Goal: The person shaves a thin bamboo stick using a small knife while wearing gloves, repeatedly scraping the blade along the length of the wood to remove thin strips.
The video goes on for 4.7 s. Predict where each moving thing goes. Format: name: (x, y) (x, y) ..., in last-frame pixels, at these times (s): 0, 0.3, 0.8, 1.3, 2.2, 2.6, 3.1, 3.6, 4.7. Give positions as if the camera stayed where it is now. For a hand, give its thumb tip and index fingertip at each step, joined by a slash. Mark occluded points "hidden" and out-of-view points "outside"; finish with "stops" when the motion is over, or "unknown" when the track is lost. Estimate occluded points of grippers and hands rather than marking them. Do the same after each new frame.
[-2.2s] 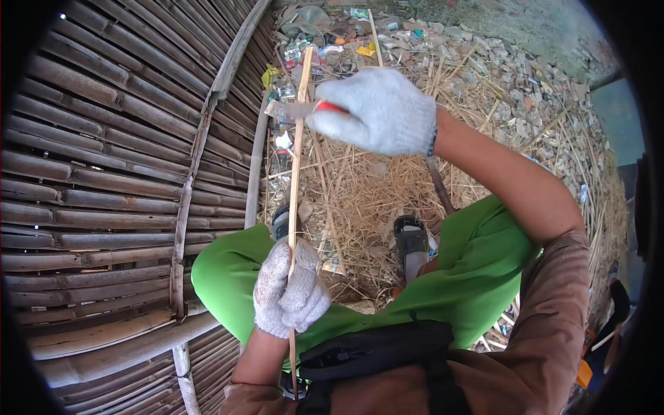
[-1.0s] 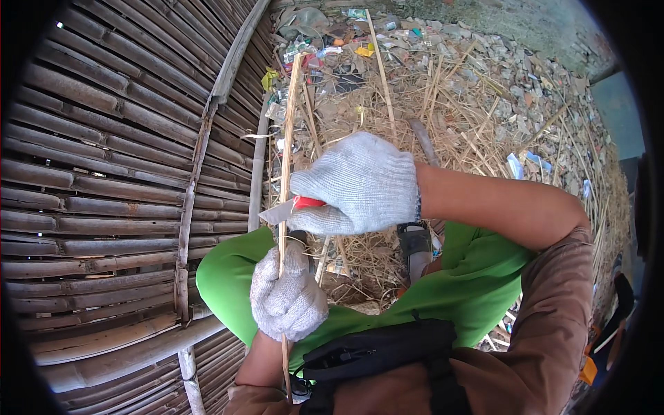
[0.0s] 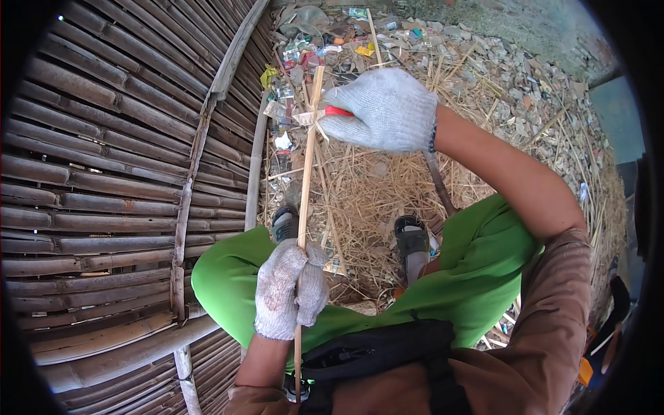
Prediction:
small red-handled knife: (332, 111) (343, 92) (335, 106) (326, 155) (344, 111) (337, 150) (325, 209) (329, 235) (329, 218)
left hand: (292, 252)/(317, 260) (291, 251)/(315, 258) (308, 251)/(328, 257) (296, 250)/(321, 253) (300, 259)/(321, 263) (296, 261)/(315, 262) (306, 265)/(318, 263) (306, 264)/(317, 266) (309, 273)/(316, 263)
right hand: (318, 128)/(349, 116) (329, 100)/(363, 101) (306, 119)/(315, 135) (313, 168)/(347, 163) (330, 123)/(363, 121) (323, 164)/(357, 155) (313, 229)/(353, 208) (323, 249)/(349, 226) (322, 243)/(348, 222)

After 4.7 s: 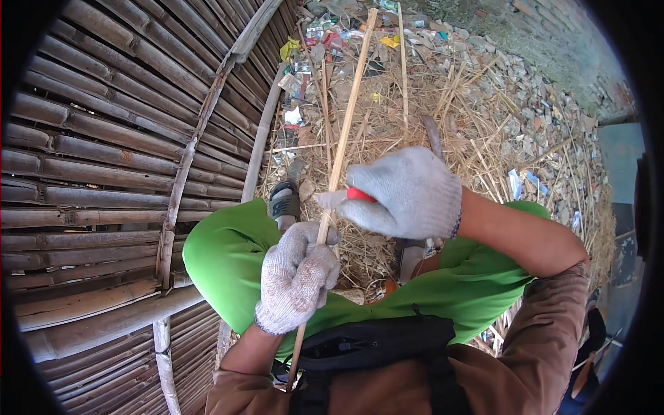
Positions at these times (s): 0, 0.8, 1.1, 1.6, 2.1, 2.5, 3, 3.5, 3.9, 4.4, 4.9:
thin bamboo stick: (330, 199) (330, 199) (333, 200) (329, 196) (334, 183) (329, 189) (346, 196) (344, 191) (359, 197) (342, 196) (344, 205)
small red-handled knife: (355, 194) (364, 168) (382, 102) (344, 205) (360, 183) (374, 137) (409, 59) (372, 165) (428, 50) (374, 161) (375, 142)
left hand: (328, 249)/(332, 239) (324, 248)/(328, 240) (326, 257)/(326, 244) (320, 247)/(334, 241) (321, 249)/(335, 244) (317, 253)/(332, 248) (330, 257)/(341, 253) (330, 253)/(341, 248) (338, 260)/(351, 258) (334, 251)/(338, 243) (340, 248)/(337, 238)
right hand: (346, 218)/(372, 201) (357, 187)/(380, 171) (369, 111)/(397, 114) (341, 222)/(357, 204) (357, 204)/(375, 183) (365, 153)/(392, 143) (397, 56)/(417, 73) (361, 181)/(392, 173) (417, 54)/(434, 69) (363, 180)/(391, 173) (362, 150)/(392, 155)

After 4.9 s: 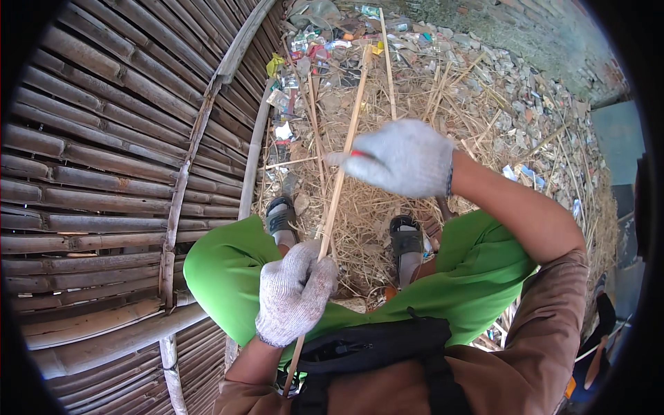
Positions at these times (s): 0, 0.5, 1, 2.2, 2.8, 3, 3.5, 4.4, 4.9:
thin bamboo stick: (330, 220) (339, 224) (327, 230) (321, 237) (318, 236) (315, 238) (311, 239) (309, 239) (305, 238)
small red-handled knife: (357, 156) (387, 92) (382, 90) (365, 118) (362, 113) (341, 181) (347, 125) (343, 127) (340, 113)
left hand: (328, 262)/(326, 252) (331, 265)/(330, 252) (333, 245)/(333, 236) (321, 242)/(327, 231) (315, 244)/(326, 236) (314, 244)/(321, 236) (312, 244)/(320, 238) (304, 243)/(321, 235) (298, 240)/(320, 241)
right hand: (343, 166)/(376, 166) (371, 94)/(402, 107) (348, 85)/(361, 101) (350, 131)/(378, 131) (347, 129)/(374, 125) (330, 197)/(358, 181) (337, 144)/(360, 132) (333, 152)/(357, 138) (331, 130)/(358, 120)

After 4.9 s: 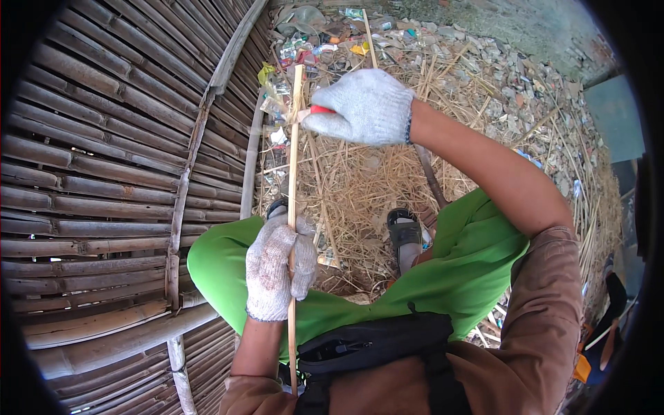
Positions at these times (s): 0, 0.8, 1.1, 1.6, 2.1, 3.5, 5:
small red-handled knife: (317, 110) (332, 105) (317, 148) (338, 87) (325, 162) (319, 134) (312, 160)
left hand: (285, 227)/(307, 228) (296, 231)/(310, 223) (292, 232)/(308, 228) (296, 234)/(318, 230) (294, 230)/(301, 215) (289, 228)/(308, 222) (289, 232)/(306, 231)
right hand: (310, 126)/(336, 116) (315, 128)/(343, 120) (311, 163)/(338, 151) (327, 100)/(346, 95) (315, 181)/(337, 163) (312, 148)/(335, 138) (304, 167)/(337, 157)

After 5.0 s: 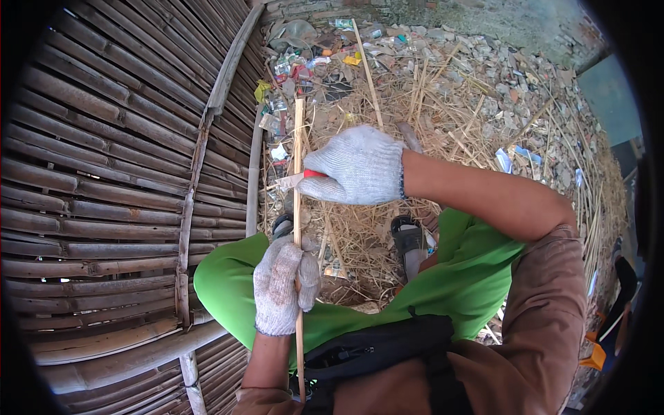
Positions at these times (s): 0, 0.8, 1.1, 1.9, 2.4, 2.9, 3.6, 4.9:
thin bamboo stick: (297, 244) (291, 244) (285, 243) (296, 246) (286, 239) (305, 239) (275, 235) (255, 205)
small red-handled knife: (310, 174) (307, 162) (302, 169) (324, 99) (324, 127) (324, 141) (336, 184) (271, 229)
left hand: (291, 245)/(308, 243) (279, 245)/(306, 245) (272, 247)/(299, 246) (288, 249)/(313, 243) (277, 239)/(296, 222) (304, 238)/(307, 224) (275, 236)/(275, 225) (272, 231)/(272, 224)
right hand: (303, 183)/(334, 170) (300, 169)/(330, 156) (296, 183)/(326, 171) (314, 108)/(342, 109) (310, 142)/(334, 133) (296, 158)/(322, 169) (355, 191)/(368, 180) (341, 291)/(348, 263)

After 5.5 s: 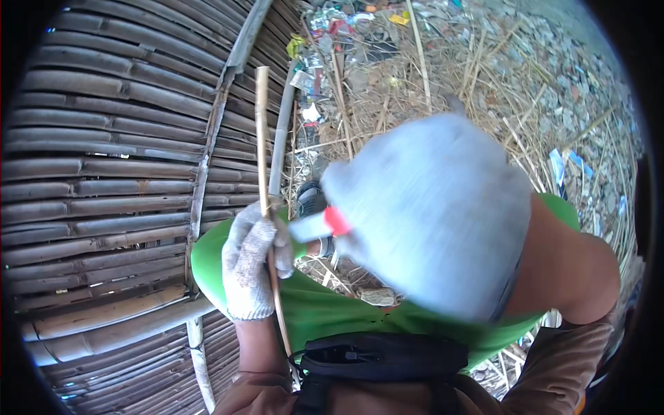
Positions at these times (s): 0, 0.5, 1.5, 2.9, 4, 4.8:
thin bamboo stick: (267, 223) (300, 225) (300, 234) (321, 241) (333, 233) (322, 237)
small red-handled knife: (336, 221) (328, 210) (338, 94) outside (361, 151) (358, 144)
left hand: (255, 224)/(268, 209) (287, 229)/(306, 208) (303, 239)/(317, 227) (323, 252)/(337, 241) (331, 240)/(341, 229) (321, 247)/(332, 238)
right hand: (349, 245)/(384, 205) (325, 230)/(351, 202) (322, 113)/(359, 96) outside (354, 171)/(384, 154) (347, 162)/(380, 146)

